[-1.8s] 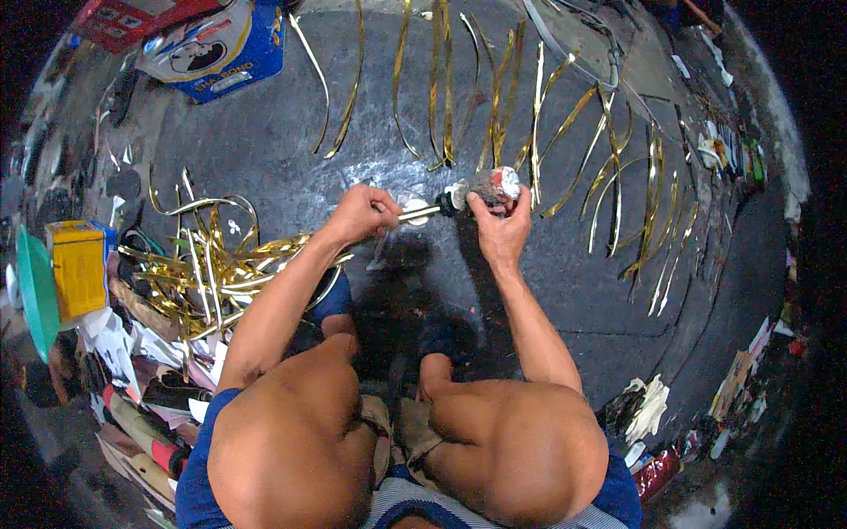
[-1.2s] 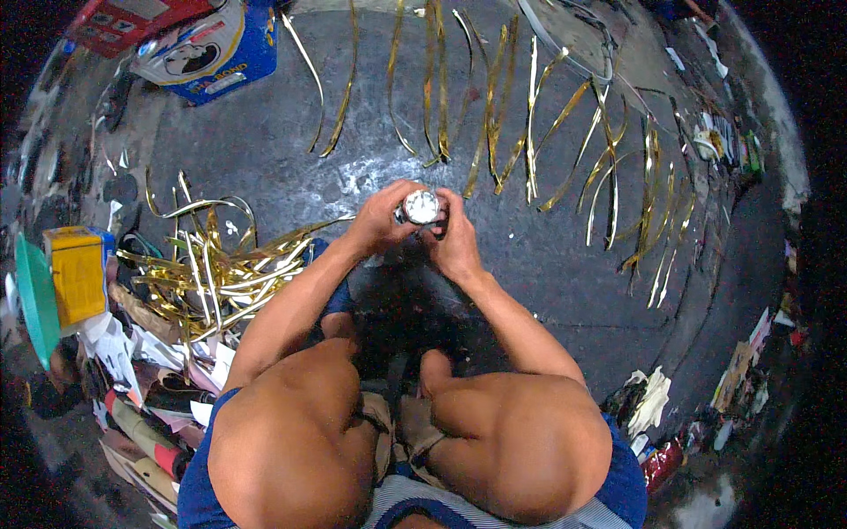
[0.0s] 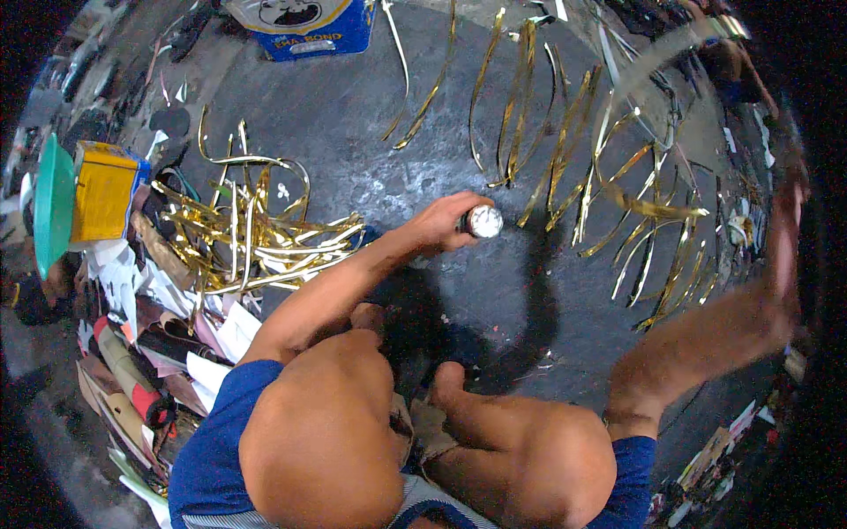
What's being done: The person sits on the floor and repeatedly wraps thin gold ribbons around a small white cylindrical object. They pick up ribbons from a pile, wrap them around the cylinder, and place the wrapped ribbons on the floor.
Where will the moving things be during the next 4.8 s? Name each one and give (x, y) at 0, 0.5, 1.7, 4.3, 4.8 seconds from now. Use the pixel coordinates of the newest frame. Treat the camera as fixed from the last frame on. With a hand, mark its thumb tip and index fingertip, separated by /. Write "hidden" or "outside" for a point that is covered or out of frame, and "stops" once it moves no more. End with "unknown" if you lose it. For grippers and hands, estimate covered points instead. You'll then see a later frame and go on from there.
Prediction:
small white-topped cylindrical bottle: (483, 222) (482, 222) (497, 203) (481, 224) (481, 224)
thin gold ribbon: hidden (273, 253) (407, 256) hidden (526, 102)
thin gold ribbon: hidden hidden hidden (294, 243) (375, 240)
left hand: (473, 238)/(488, 204) (348, 243)/(343, 238) (442, 230)/(452, 215) (365, 220)/(367, 213) (366, 242)/(369, 237)

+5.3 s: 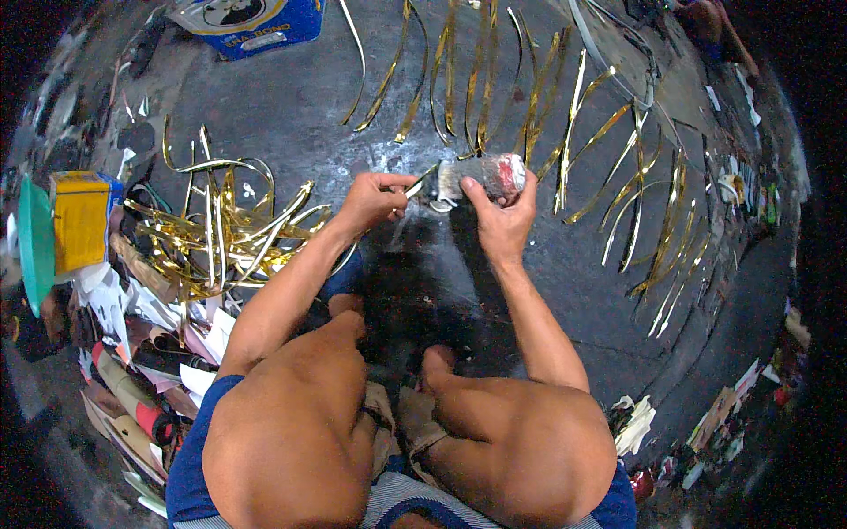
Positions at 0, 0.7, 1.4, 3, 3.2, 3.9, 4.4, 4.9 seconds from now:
small white-topped cylindrical bottle: (482, 179) (506, 187) (455, 195) (457, 197) (457, 197) (475, 175) (515, 194) (452, 194)
thin gold ribbon: (347, 249) (338, 223) (352, 204) hidden (559, 65) (508, 89) stops
thin gold ribbon: hidden hidden hidden (281, 281) (280, 285) (380, 214) (338, 228) (351, 217)
left hand: (406, 200)/(419, 188) (418, 200)/(418, 194) (453, 215)/(459, 176) (354, 250)/(343, 249) (341, 266)/(336, 265) (402, 202)/(412, 184) (420, 208)/(426, 202) (441, 211)/(452, 177)
right hand: (463, 182)/(503, 163) (487, 190)/(529, 172) (451, 216)/(470, 181) unknown

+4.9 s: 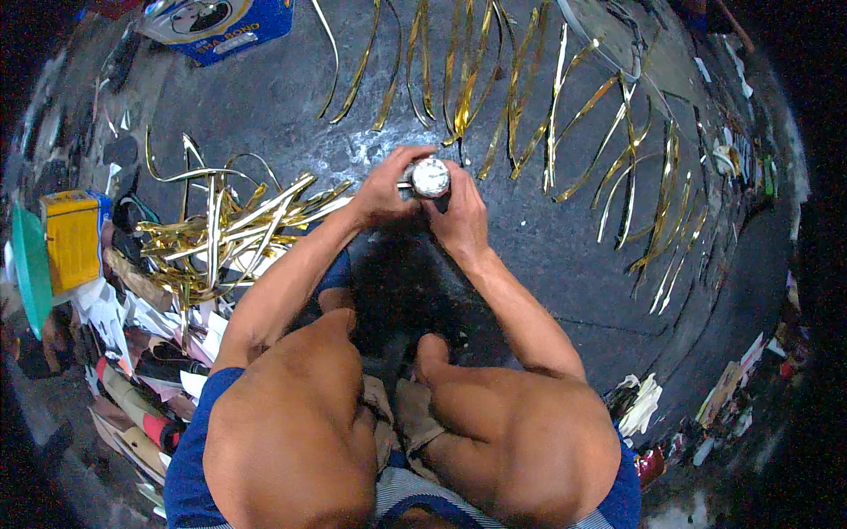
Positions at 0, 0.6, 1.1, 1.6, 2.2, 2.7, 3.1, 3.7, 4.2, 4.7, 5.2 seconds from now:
small white-topped cylindrical bottle: (429, 177) (436, 179) (439, 178) (431, 179) (431, 179) (448, 159) (504, 171) (418, 185) (433, 186) stops
thin gold ribbon: (324, 212) (328, 208) (612, 139) (570, 120) (518, 102) (518, 102) (518, 102) hidden hidden hidden hidden
thin gold ribbon: hidden hidden hidden (262, 212) (321, 179) (309, 211) (321, 211) (317, 203) (317, 201) (429, 98) outside
left hand: (419, 196)/(428, 160) (430, 189)/(440, 161) (430, 191)/(439, 161) (328, 185)/(315, 162) (325, 180)/(325, 172) (388, 190)/(401, 171) (402, 188)/(406, 183) (420, 203)/(426, 164) (429, 191)/(440, 168) (424, 194)/(437, 167) (307, 209)/(291, 199)
right hand: (428, 197)/(444, 161) (458, 174)/(471, 166) (769, 161)/(760, 145) unknown

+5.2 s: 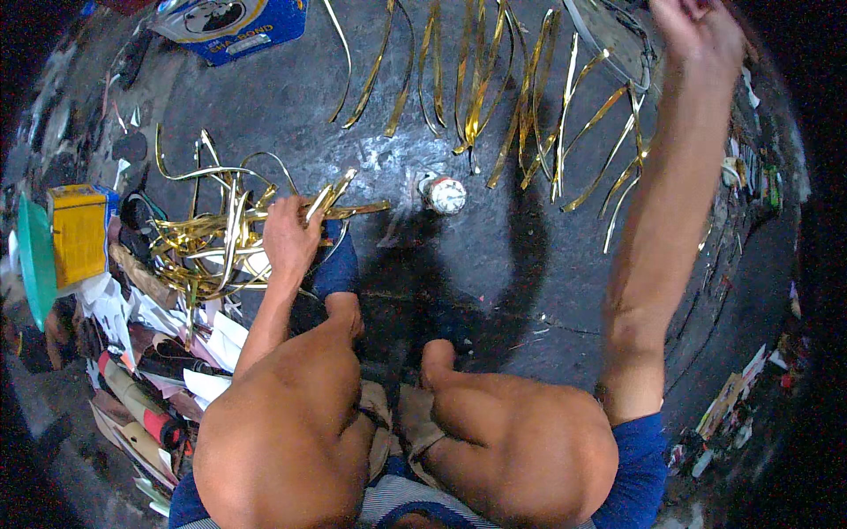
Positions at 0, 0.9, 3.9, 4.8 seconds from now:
small white-topped cylindrical bottle: (445, 194) (480, 172) (468, 190) (473, 178)
thin gold ribbon: (318, 205) (330, 205) (561, 90) (537, 90)
thin gold ribbon: hidden hidden (364, 214) (329, 240)
left hand: (321, 211)/(305, 201) (399, 194)/(408, 179) (386, 171)/(387, 163) (387, 202)/(413, 191)
right hand: outside (460, 180)/(492, 163) (562, 189)/(559, 186) (461, 183)/(499, 164)

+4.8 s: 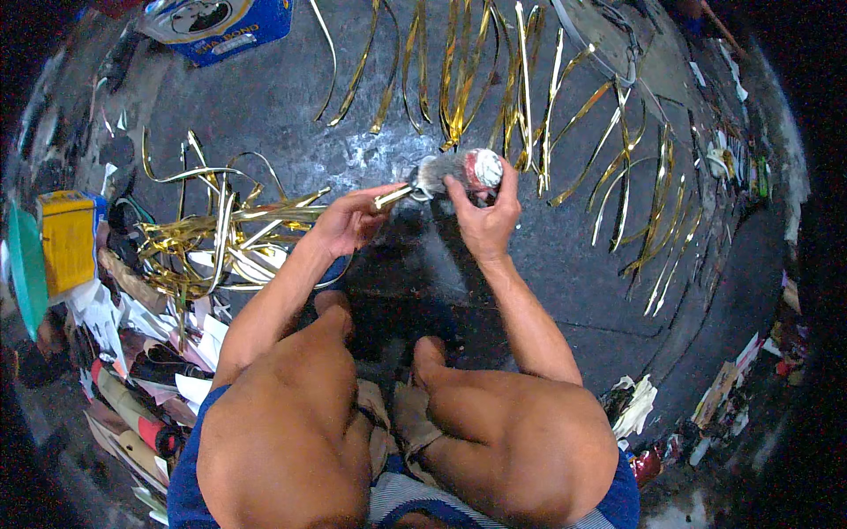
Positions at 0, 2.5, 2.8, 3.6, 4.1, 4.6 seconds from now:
small white-topped cylindrical bottle: (462, 173) (442, 186) (442, 186) (447, 173) (478, 175) (430, 188)
thin gold ribbon: (318, 238) outside (415, 67) (427, 64) stops
thin gold ribbon: hidden (268, 211) (265, 215) (296, 219) (309, 208) (319, 208)
left hand: (375, 199)/(402, 188) (350, 219)/(348, 199) (340, 214)/(340, 207) (391, 208)/(407, 186) (402, 186)/(402, 185) (429, 207)/(440, 170)
right hand: (449, 178)/(487, 159) outside (462, 128)/(468, 127) (431, 177)/(474, 154) (462, 182)/(500, 158) (437, 204)/(453, 174)

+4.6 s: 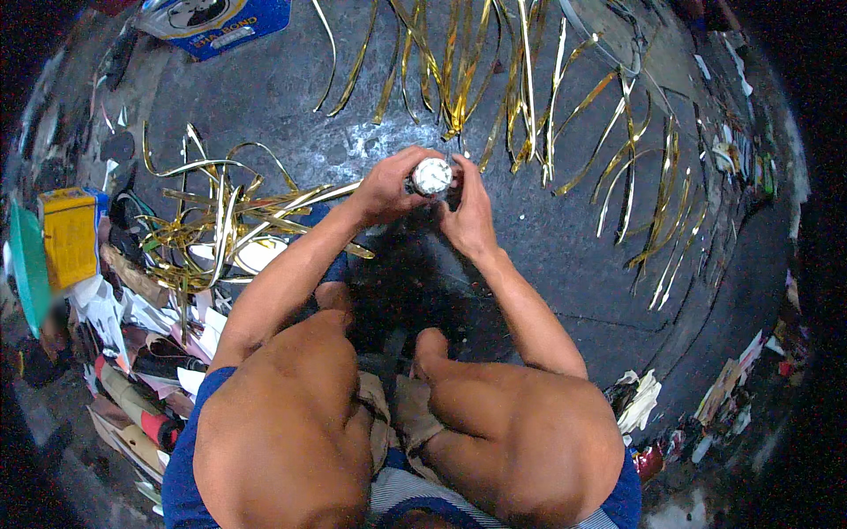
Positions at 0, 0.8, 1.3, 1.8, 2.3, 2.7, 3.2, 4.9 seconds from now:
small white-topped cylindrical bottle: (430, 177) (441, 175) (438, 177) (438, 177) (465, 157) (453, 165) (463, 162) (446, 186)
thin gold ribbon: (318, 198) (583, 172) (662, 1) (473, 59) stops
thin gold ribbon: hidden hidden hidden (285, 219) (324, 232) (303, 227) (306, 204) (677, 13)
left hand: (429, 196)/(440, 159) (434, 187)/(447, 159) (414, 214)/(424, 158) (334, 241)/(343, 233) (377, 182)/(392, 167) (361, 211)/(393, 187) (398, 178)/(393, 178) (391, 197)/(406, 161)
right hand: (438, 193)/(454, 163) (710, 195)/(701, 166) unknown

